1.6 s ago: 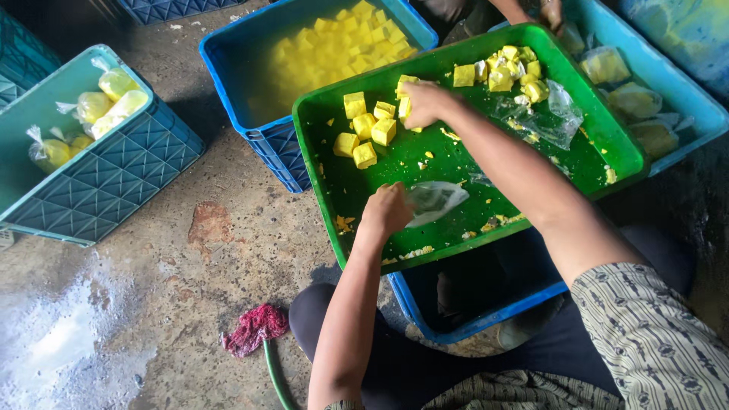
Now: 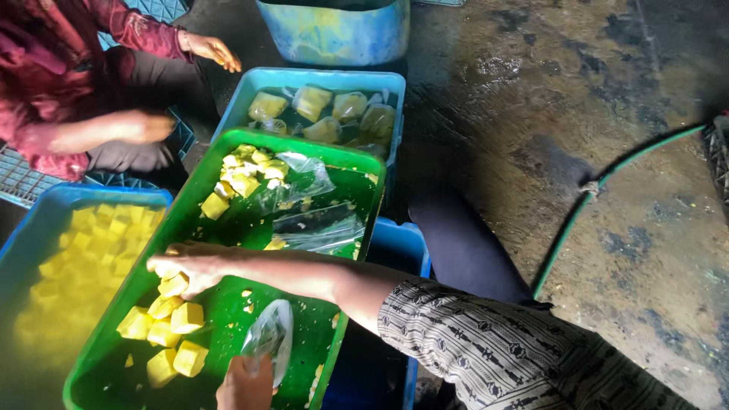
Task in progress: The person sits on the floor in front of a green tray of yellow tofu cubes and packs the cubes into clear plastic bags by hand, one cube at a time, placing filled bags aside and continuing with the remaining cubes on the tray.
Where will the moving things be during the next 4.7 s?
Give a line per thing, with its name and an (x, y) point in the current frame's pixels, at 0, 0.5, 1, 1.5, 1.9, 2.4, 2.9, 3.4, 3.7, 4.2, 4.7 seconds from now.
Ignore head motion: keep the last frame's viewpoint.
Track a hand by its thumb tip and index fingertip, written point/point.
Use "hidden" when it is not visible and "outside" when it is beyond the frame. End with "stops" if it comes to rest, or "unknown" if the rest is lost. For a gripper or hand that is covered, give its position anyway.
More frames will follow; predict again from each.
clear plastic bag: (269, 336) (268, 339) (268, 342) (249, 310) (242, 326) (244, 326) (265, 326) (257, 338) (253, 341) (309, 277) (327, 294)
pair of yellow tofu cubes: (172, 279) (175, 274) (187, 280) (246, 268) (239, 312) (245, 323) (255, 333) (271, 364) (260, 369) hidden hidden
yellow tofu cube: (188, 318) (188, 318) (188, 318) (188, 318) (188, 318) (188, 318) (176, 304) (248, 337) (241, 343) hidden hidden
handful of yellow tofu cubes: (169, 331) (169, 331) (169, 331) (169, 331) (169, 331) (169, 331) (169, 331) (169, 331) (169, 331) (169, 331) (167, 310)
right hand: (172, 311)/(137, 272) (182, 322)/(134, 283) (183, 310)/(166, 295) (262, 285)/(245, 262) (231, 311)/(222, 315) (266, 316)/(251, 307) (191, 299)/(170, 295) (271, 336)/(258, 319) (255, 327)/(247, 307) (157, 287)/(134, 278) (135, 308)/(159, 292)

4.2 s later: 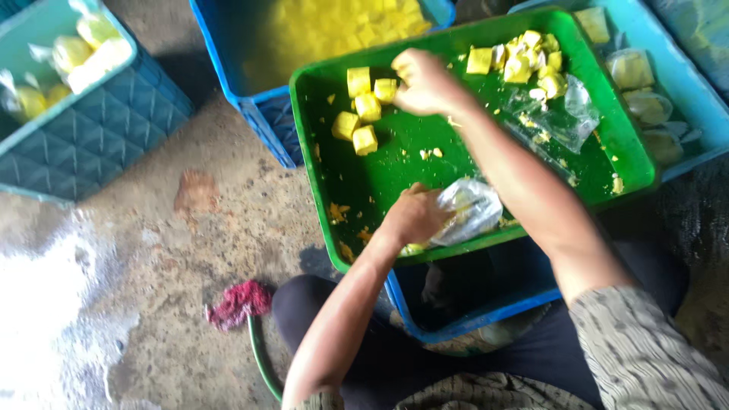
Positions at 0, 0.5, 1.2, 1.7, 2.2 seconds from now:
clear plastic bag: (461, 212) (469, 241) (470, 242) (451, 233) (456, 217)
handful of yellow tofu cubes: (370, 109) (368, 121) (364, 135) (358, 153) (467, 203)
left hand: (450, 219)/(439, 216) (461, 238)/(464, 221) (455, 239)/(463, 213) (417, 231)/(422, 204) (449, 198)/(448, 197)
right hand: (391, 101)/(388, 78) (355, 95)/(372, 101) (353, 133)/(370, 137) (355, 163)/(351, 148) (464, 224)/(453, 204)

